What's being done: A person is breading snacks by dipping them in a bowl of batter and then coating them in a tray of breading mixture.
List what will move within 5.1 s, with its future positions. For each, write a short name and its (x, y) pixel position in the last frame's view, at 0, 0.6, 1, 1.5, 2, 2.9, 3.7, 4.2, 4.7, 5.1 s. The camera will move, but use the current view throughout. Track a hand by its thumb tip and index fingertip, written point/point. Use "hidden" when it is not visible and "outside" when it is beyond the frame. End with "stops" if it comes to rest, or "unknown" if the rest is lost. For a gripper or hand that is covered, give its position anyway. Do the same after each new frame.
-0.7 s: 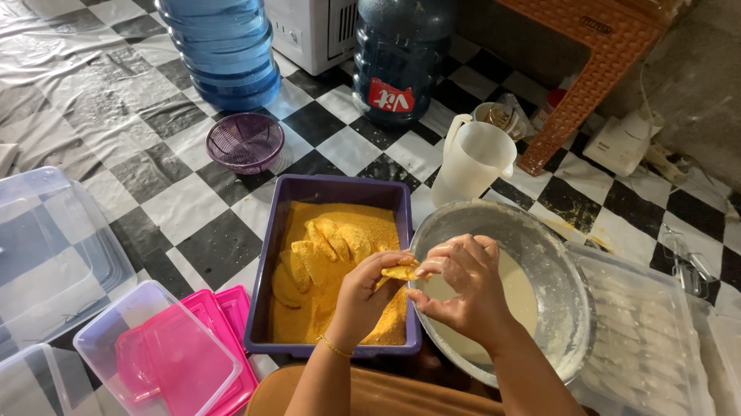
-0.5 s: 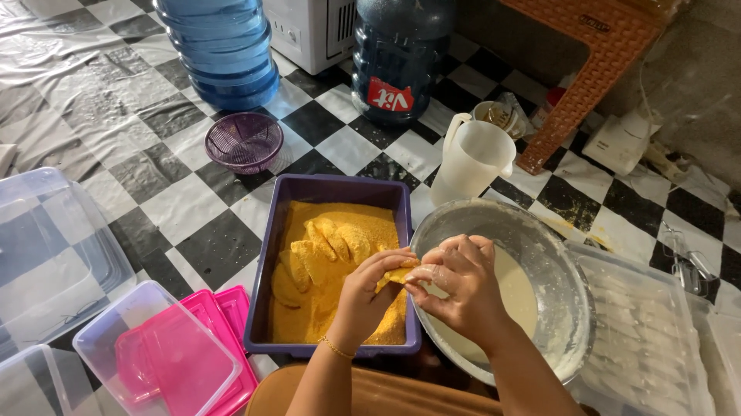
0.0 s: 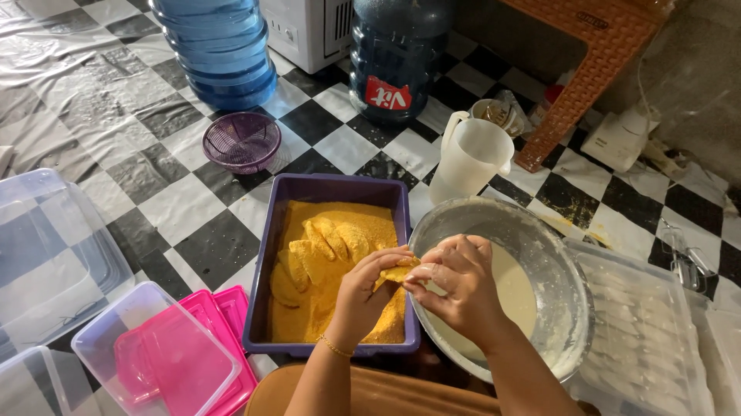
breaded crescent pastry: (397, 273) (388, 264) (386, 252) (392, 259) (392, 259) (390, 249) (374, 241) (384, 258) (382, 295) (381, 291)
left hand: (402, 284)/(408, 262) (381, 269)/(387, 252) (365, 258)/(371, 238) (375, 265)/(380, 244) (375, 263)/(384, 245) (370, 256)/(379, 243) (362, 249)/(367, 245) (374, 252)/(377, 257) (353, 288)/(343, 297) (392, 307)/(376, 305)
right hand: (404, 285)/(410, 281) (410, 274)/(417, 270) (415, 270)/(423, 257) (418, 264)/(424, 263) (420, 271)/(428, 263) (428, 277)/(426, 253) (491, 263)/(476, 252) (569, 329)/(564, 324) (559, 330)/(556, 326) (549, 332)/(546, 327)

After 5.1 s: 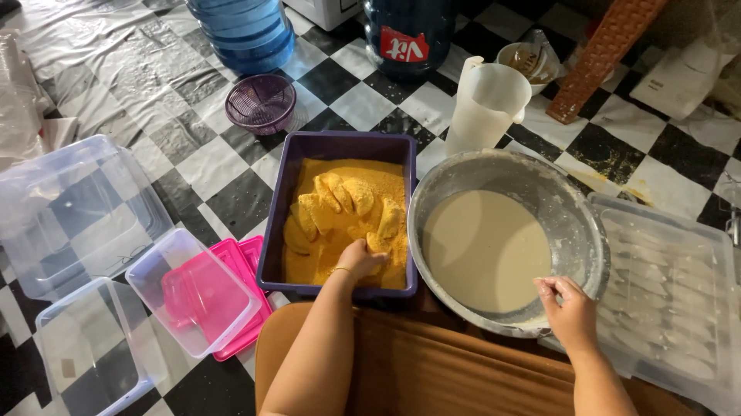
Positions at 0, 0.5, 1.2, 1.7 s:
breaded crescent pastry: (377, 244) (360, 235) hidden hidden
left hand: (385, 259)/(373, 257) (361, 246)/(350, 240) (344, 237)/(349, 225) (314, 208)/(300, 201)

